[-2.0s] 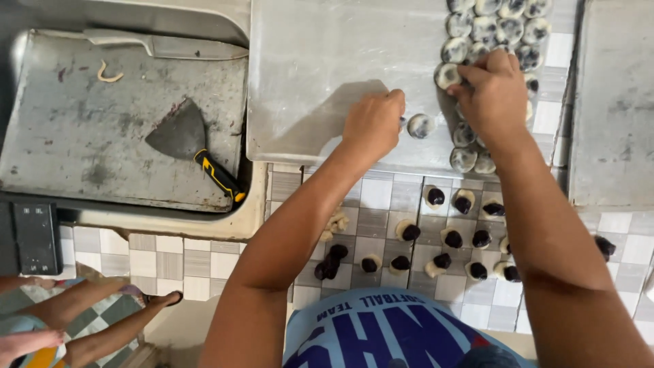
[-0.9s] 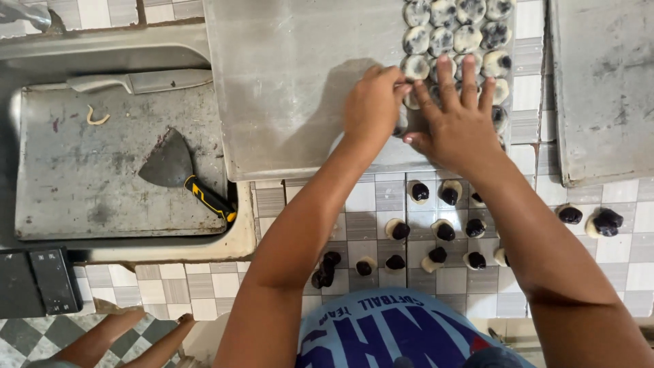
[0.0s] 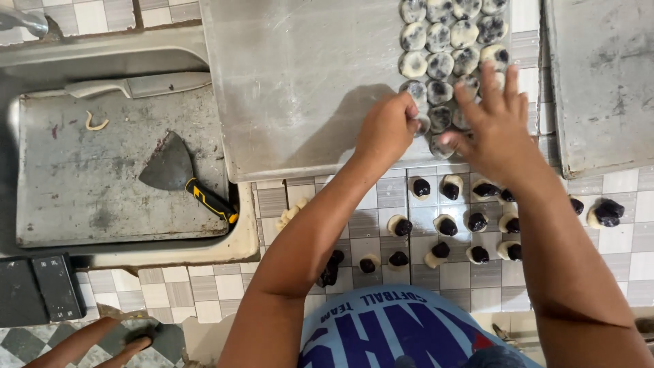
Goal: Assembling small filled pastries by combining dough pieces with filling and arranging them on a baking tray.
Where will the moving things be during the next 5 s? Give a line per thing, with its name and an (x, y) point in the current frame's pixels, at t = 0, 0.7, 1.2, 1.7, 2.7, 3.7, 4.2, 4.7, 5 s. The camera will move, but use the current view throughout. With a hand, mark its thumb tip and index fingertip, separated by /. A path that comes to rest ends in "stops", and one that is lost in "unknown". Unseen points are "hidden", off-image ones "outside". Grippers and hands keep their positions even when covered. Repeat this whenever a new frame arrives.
dough piece with dark filling: (420, 187) (420, 187) (420, 187) (420, 187) (420, 187) (419, 176) (413, 189) (400, 263) (369, 297)
thin toothpick: hidden hidden (346, 95) (327, 99) hidden (293, 303) hidden hidden hidden
left hand: (415, 122)/(412, 121) (390, 110)/(389, 100) (390, 109)/(389, 99) (377, 114)/(375, 102) (321, 155)/(316, 140) (294, 307)/(291, 295) (384, 270)/(372, 241) (400, 279)/(389, 263) (373, 320)/(361, 299)
right hand: (441, 136)/(456, 77) (401, 136)/(413, 81) (390, 111)/(411, 57) (388, 79)/(410, 29) (402, 75)/(426, 7) (424, 174)/(435, 177) (421, 198)/(415, 187) (402, 263)/(391, 235) (365, 291)/(361, 267)

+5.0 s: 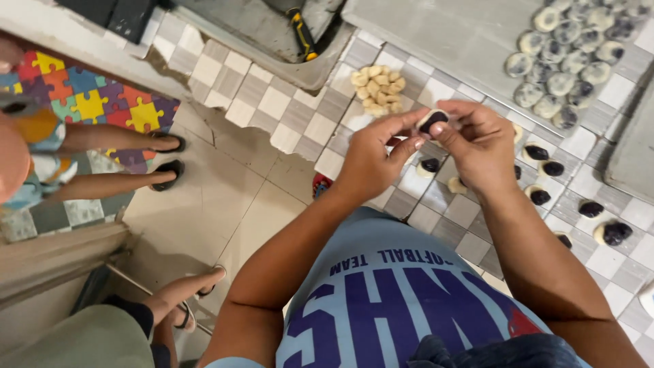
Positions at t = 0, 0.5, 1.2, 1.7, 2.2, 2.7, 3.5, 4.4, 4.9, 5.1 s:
dough piece with dark filling: (433, 122) (394, 129) (382, 134) (386, 136) (404, 128) (410, 133) (391, 124) (451, 95) (440, 76) (442, 83)
left hand: (427, 139)/(429, 116) (390, 140)/(389, 119) (376, 146)/(376, 118) (383, 141)/(381, 121) (385, 134)/(383, 107) (403, 141)/(404, 124) (394, 119)/(395, 135) (389, 60)/(398, 80) (374, 56)/(385, 70) (373, 64)/(380, 72)
right hand: (426, 125)/(436, 103) (390, 132)/(392, 107) (386, 126)/(395, 115) (390, 147)/(398, 123) (406, 135)/(405, 126) (406, 140)/(411, 118) (386, 132)/(394, 113) (435, 113)/(461, 90) (447, 55)/(482, 13) (431, 67)/(461, 25)

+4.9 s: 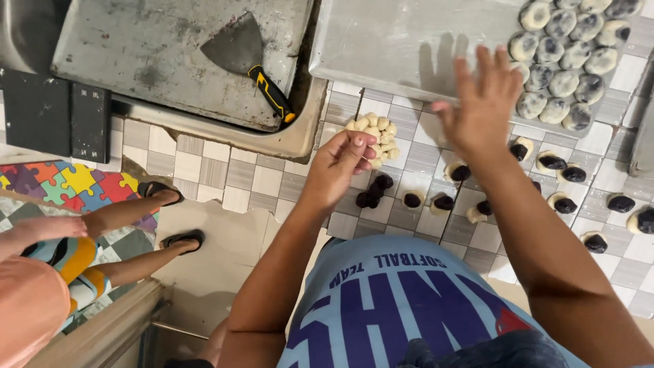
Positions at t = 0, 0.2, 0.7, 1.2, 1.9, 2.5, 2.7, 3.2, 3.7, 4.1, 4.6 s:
dough piece with dark filling: (433, 128) (436, 132) (443, 140) (440, 140) (506, 98) (497, 94) (499, 96) (521, 88) stops
left hand: (360, 140)/(374, 145) (361, 147)/(369, 146) (363, 161)/(367, 154) (375, 159)/(378, 153) (388, 161)/(390, 155) (408, 157)/(410, 153) (406, 156)/(408, 153) (401, 157)/(405, 152) (405, 158)/(409, 153) (402, 153)/(406, 148) (407, 143)/(410, 142)
right hand: (435, 103)/(464, 55) (420, 113)/(440, 59) (438, 140)/(463, 124) (443, 140)/(454, 131) (511, 97)/(499, 95) (488, 98)/(514, 97) (492, 97)/(501, 97) (495, 107)/(546, 71) (493, 109)/(514, 64) (505, 85)/(532, 35) (494, 43)/outside

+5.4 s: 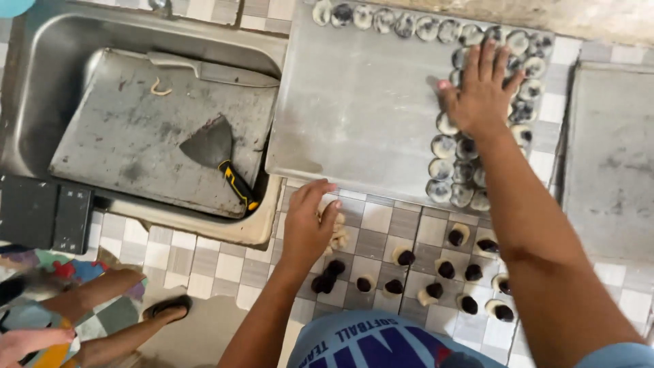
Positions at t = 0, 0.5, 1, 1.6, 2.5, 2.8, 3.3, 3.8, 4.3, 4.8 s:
left hand: (336, 203)/(335, 188) (324, 224)/(322, 209) (316, 243)/(313, 228) (267, 176)/(259, 162) (276, 179)/(266, 161) stops
right hand: (445, 84)/(476, 43) (449, 60)/(481, 15) (408, 65)/(446, 23) (421, 59)/(457, 11) (487, 63)/(530, 30) (463, 61)/(502, 29) (440, 64)/(479, 27) (424, 121)/(463, 83) (411, 166)/(449, 123) (428, 161)/(466, 123)

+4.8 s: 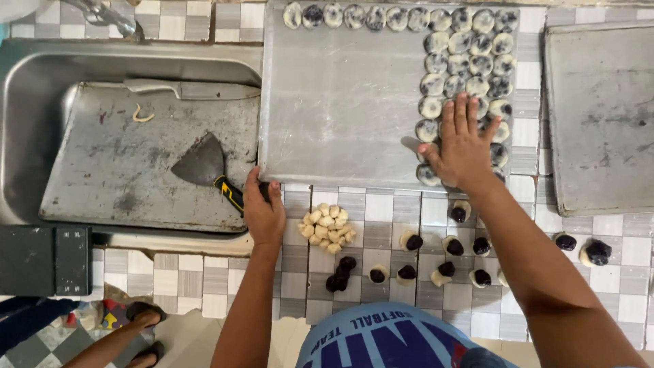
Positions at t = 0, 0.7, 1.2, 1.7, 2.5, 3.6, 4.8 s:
left hand: (274, 182)/(257, 169) (273, 182)/(256, 170) (274, 182)/(256, 169) (275, 182)/(257, 169) (274, 181)/(258, 169) (270, 176)/(256, 166) (331, 45)/(324, 8)
right hand: (417, 144)/(448, 102) (432, 87)/(469, 37) (378, 42)/outside (345, 50)/(373, 7) (305, 51)/(325, 4) (285, 53)/(305, 8) (329, 47)/(353, 3)

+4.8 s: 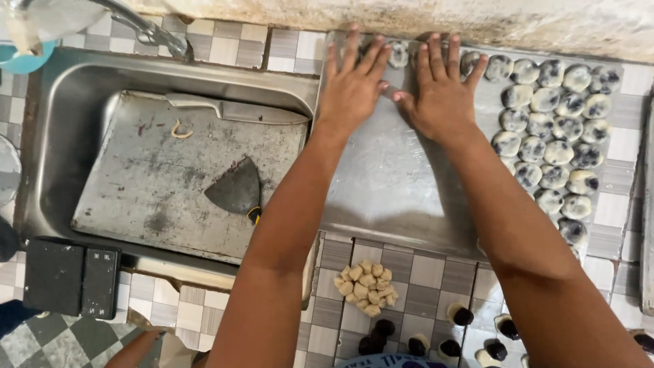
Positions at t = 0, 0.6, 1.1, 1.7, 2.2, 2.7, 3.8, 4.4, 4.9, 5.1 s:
dough piece with dark filling: (460, 315) (460, 315) (460, 315) (460, 315) (460, 315) (460, 315) (460, 315) (457, 327) outside outside
left hand: (392, 86)/(390, 44) (371, 82)/(357, 39) (369, 87)/(351, 47) (373, 96)/(354, 59) (374, 99)/(355, 61) (351, 114)/(329, 78) (421, 357)/(404, 324) outside/(434, 348) outside outside
right hand: (392, 90)/(424, 43) (404, 88)/(444, 42) (434, 88)/(476, 51) (451, 91)/(497, 53) (499, 82)/(545, 45) (540, 91)/(591, 61) (468, 304)/(454, 276) (457, 313)/(456, 306) outside outside

